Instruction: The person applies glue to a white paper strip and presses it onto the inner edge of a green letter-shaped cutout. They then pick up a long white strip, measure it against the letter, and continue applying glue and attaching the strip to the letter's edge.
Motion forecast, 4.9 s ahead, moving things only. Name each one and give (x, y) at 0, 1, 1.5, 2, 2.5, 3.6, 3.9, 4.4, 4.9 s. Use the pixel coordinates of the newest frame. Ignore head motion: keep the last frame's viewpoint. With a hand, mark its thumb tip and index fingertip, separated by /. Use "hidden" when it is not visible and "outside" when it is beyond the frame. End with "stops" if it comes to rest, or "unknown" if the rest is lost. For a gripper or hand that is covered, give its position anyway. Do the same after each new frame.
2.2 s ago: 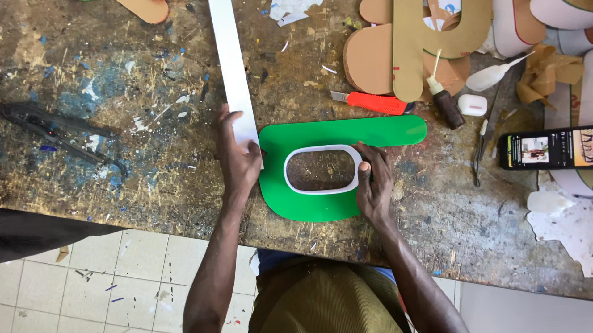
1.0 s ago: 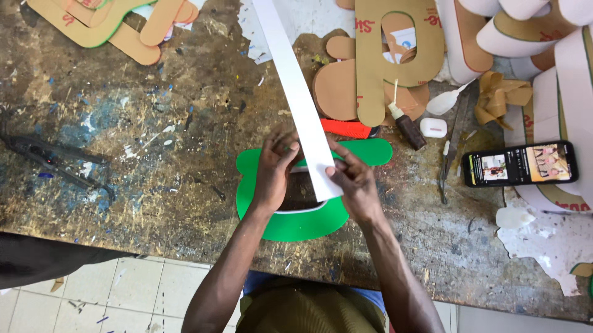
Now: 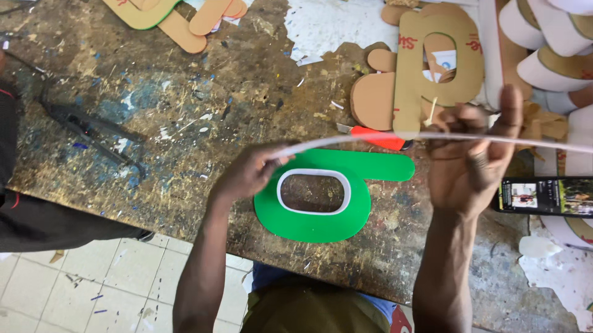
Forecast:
shorter white strip: (431, 135) (327, 89) (335, 85) (372, 99) (422, 55) (367, 58) (367, 62) stops
longer white strip: hidden hidden hidden outside outside outside outside outside (322, 11)
left hand: (279, 162)/(294, 144) (249, 140)/(237, 116) (240, 146)/(251, 116) (244, 98)/(251, 89) (299, 64)/(294, 70) outside outside (370, 1)/outside (344, 45)/(364, 40)
right hand: (478, 148)/(513, 91) (427, 164)/(428, 168) (430, 161)/(425, 154) (497, 126)/(487, 120) (404, 64)/(402, 61) (378, 61)/(384, 77) (379, 64)/(379, 66) (420, 44)/(443, 34) (505, 103)/(516, 82)

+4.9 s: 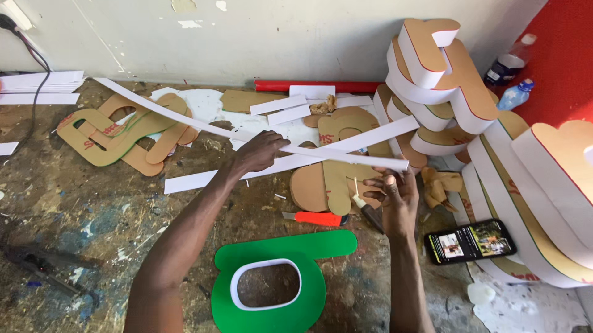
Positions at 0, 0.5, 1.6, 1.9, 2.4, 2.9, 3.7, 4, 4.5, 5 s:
longer white strip: (241, 138) (215, 177) (225, 194) (228, 186) (219, 186) (214, 187) (216, 202) (246, 216) (296, 232) (336, 239)
left hand: (273, 150)/(289, 144) (338, 233)/(357, 211) (341, 257)/(355, 239) (295, 231)/(301, 201) (307, 238)/(322, 222) (308, 252)/(328, 233) (318, 235)/(333, 222) (293, 216)/(307, 201) (277, 213)/(292, 200) (262, 217)/(274, 198)
right hand: (391, 176)/(397, 159) (332, 224)/(340, 200) (332, 261)/(340, 235) (345, 262)/(358, 225) (378, 263)/(366, 236) (360, 258)/(355, 247) (349, 276)/(377, 239) (398, 296)/(428, 238) (371, 269)/(383, 238) (357, 249)/(371, 222)

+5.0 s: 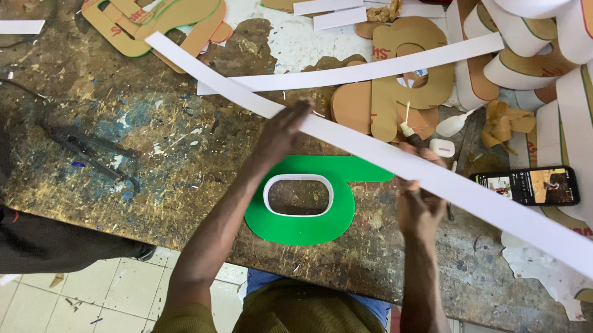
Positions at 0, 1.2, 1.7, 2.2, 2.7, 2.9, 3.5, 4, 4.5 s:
longer white strip: (389, 158) (418, 189) (378, 174) (375, 179) (389, 172) (396, 213) (388, 181) (379, 190) (364, 176)
left hand: (299, 131)/(315, 112) (209, 92)/(206, 75) (300, 89)/(303, 75) (297, 88)/(300, 85) (320, 112)/(298, 74) (347, 118)/(336, 102) (287, 112)/(284, 82) (310, 134)/(317, 113) (295, 121)/(303, 109)
right hand: (404, 175)/(425, 149) (401, 192)/(420, 172) (376, 190)/(398, 181) (368, 191)/(396, 171) (374, 177)/(410, 152) (357, 165)/(366, 143) (389, 207)/(429, 170) (351, 185)/(383, 162) (312, 191)/(316, 162)

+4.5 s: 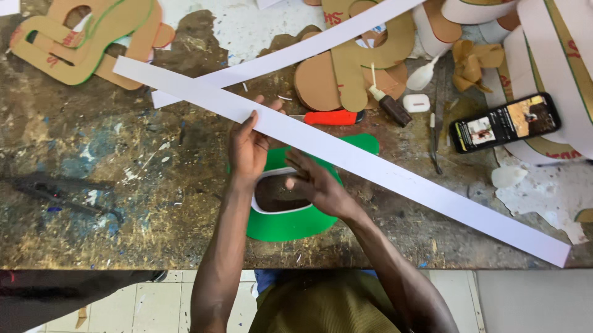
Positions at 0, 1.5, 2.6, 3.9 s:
longer white strip: (338, 152) (210, 107) (216, 111) (264, 89)
left hand: (254, 114)/(260, 98) (155, 89)/(160, 79) (163, 97)/(167, 85) (189, 98)/(163, 71)
right hand: (289, 181)/(286, 150) (423, 147)/(423, 118) (431, 167)/(451, 139) (509, 142)/(490, 138)

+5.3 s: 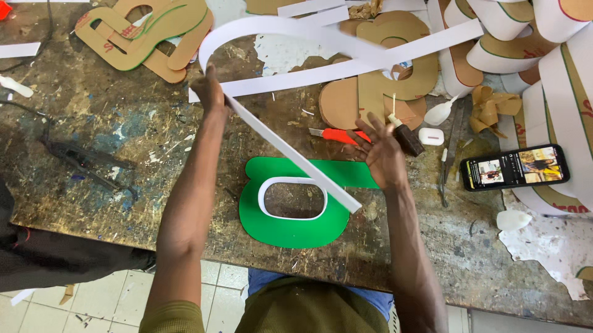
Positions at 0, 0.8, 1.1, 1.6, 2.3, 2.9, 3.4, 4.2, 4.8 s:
longer white strip: (208, 46) (207, 41) (205, 44) (198, 67) (179, 74) (175, 81) (180, 78) (181, 83) (180, 83)
green letter cutout with white inner rim: (310, 173) (310, 173) (310, 173) (310, 173) (323, 165) (320, 175) (320, 175) (320, 183) (308, 185)
red utility knife: (344, 136) (344, 136) (344, 136) (344, 136) (344, 136) (344, 136) (369, 153) (383, 160) (383, 160)
left hand: (214, 63)/(213, 77) (216, 81)/(207, 93) (214, 81)/(210, 92) (313, 173)/(315, 149) (293, 163)/(285, 158) (279, 168)/(271, 165) (282, 169)/(271, 167) (272, 173)/(263, 169) (270, 172)/(263, 170)
right hand: (381, 128)/(365, 115) (348, 177)/(344, 175) (337, 223)/(324, 191) (329, 174)/(318, 163) (319, 204)/(323, 197) (335, 166)/(332, 158) (369, 163)/(373, 153) (312, 181)/(308, 170) (300, 185)/(307, 169)

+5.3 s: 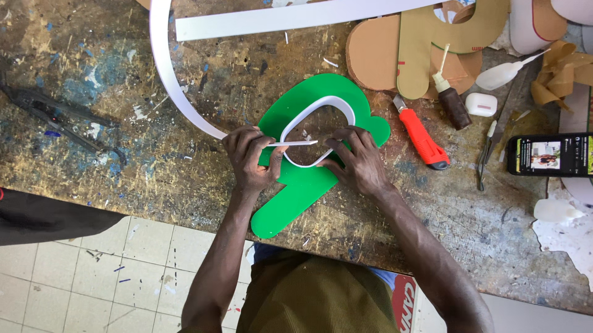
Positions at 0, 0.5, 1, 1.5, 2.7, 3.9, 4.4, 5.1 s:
longer white strip: (159, 28) (157, 29) (157, 32) (154, 28) outside outside outside outside
green letter cutout with white inner rim: (324, 161) (321, 158) (321, 159) (330, 164) (345, 164) (345, 164) (345, 164) (352, 177)
left hand: (283, 148)/(273, 143) (284, 147)/(274, 142) (284, 147)/(274, 142) (283, 147)/(273, 140) (321, 152)/(326, 118) outside (317, 15)/(321, 18) (313, 123)/(328, 119)
right hand: (319, 161)/(326, 143) (324, 151)/(322, 128) (303, 168)/(304, 154) (311, 167)/(316, 167) (371, 150)/(360, 149) (405, 144)/(393, 130) (433, 142)/(446, 146) (374, 142)/(375, 120)

